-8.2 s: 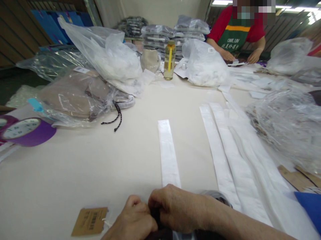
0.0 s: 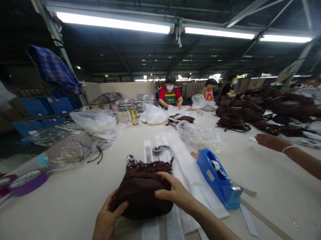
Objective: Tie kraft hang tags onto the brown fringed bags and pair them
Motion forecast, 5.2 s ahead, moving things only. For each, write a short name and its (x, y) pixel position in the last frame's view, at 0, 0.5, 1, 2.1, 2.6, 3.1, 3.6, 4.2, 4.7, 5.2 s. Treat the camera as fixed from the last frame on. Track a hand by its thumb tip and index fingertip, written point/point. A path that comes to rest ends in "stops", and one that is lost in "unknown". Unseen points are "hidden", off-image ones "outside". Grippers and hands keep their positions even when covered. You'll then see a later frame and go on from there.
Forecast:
brown fringed bag: (144, 191) (144, 189) (145, 185) (142, 188) (148, 187) (146, 189) (146, 185) stops
left hand: (127, 196)/(121, 187) (125, 191)/(120, 186) (130, 181)/(128, 176) (127, 189)/(124, 185) (126, 188)/(126, 177) (127, 192)/(125, 191) (128, 190)/(120, 190) (127, 192)/(123, 192) (127, 194)/(120, 196) (127, 196)/(124, 195)
right hand: (158, 192)/(159, 172) (170, 190)/(168, 187) (169, 179)/(169, 178) (162, 188)/(165, 185) (166, 183)/(166, 181) (166, 184)/(166, 178) (163, 188)/(171, 184) (164, 185)/(169, 184) (161, 188)/(171, 184) (163, 183)/(172, 183)

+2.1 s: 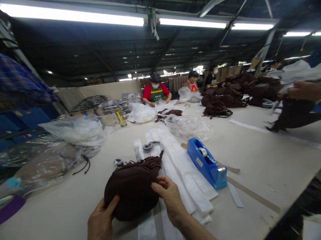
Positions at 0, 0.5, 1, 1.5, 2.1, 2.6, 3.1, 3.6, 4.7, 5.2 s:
brown fringed bag: (133, 189) (139, 186) (137, 189) (138, 185) (137, 187) (137, 186) (138, 187) (139, 193) (141, 186) (140, 187)
left hand: (118, 193)/(115, 190) (114, 193)/(115, 182) (116, 197)/(115, 196) (118, 195)/(110, 196) (118, 196)/(114, 197) (119, 198)/(112, 202) (119, 200)/(115, 200) (120, 206)/(113, 206) (138, 189)/(143, 184) (144, 198)/(147, 198)
right hand: (152, 185)/(156, 181) (157, 179)/(158, 177) (156, 180)/(157, 174) (155, 185)/(163, 179) (156, 181)/(161, 179) (153, 185)/(162, 179) (155, 180)/(163, 177) (161, 183)/(168, 181) (164, 185)/(167, 184) (166, 185)/(166, 181)

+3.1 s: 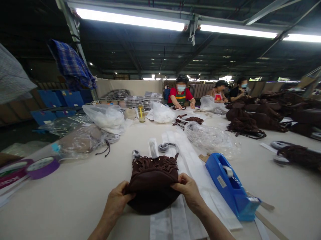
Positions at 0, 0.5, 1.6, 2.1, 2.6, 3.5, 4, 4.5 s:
brown fringed bag: (153, 185) (154, 192) (156, 185) (154, 186) stops
left hand: (134, 192)/(130, 191) (134, 199)/(128, 196) (154, 188)/(159, 185) (158, 199)/(160, 199) (154, 205)/(160, 201) (159, 203)/(162, 206) (147, 226)/(154, 210) (130, 206)/(133, 197)
right hand: (172, 184)/(181, 185) (177, 190)/(184, 190) (178, 193)/(182, 192) (180, 193)/(181, 189) (183, 196)/(180, 192) (167, 202)/(159, 197) (158, 204)/(153, 190) (156, 210)/(153, 191)

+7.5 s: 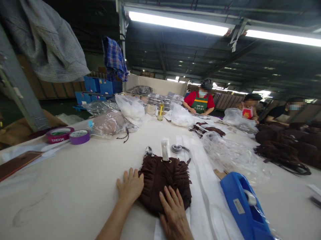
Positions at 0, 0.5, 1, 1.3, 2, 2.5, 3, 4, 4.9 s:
brown fringed bag: (165, 183) (162, 183) (164, 183) (169, 182) (173, 181) (168, 179) (167, 182) stops
left hand: (140, 176)/(137, 171) (156, 190)/(160, 181) (164, 179)/(163, 176) (177, 206)/(178, 194) unknown
right hand: (166, 213)/(160, 195) (162, 216)/(159, 194) (174, 217)/(170, 202) (191, 210)/(189, 195) (189, 206)/(191, 189) (184, 196)/(184, 189) (189, 202)/(186, 196) (188, 199)/(183, 186) (184, 200)/(188, 194)

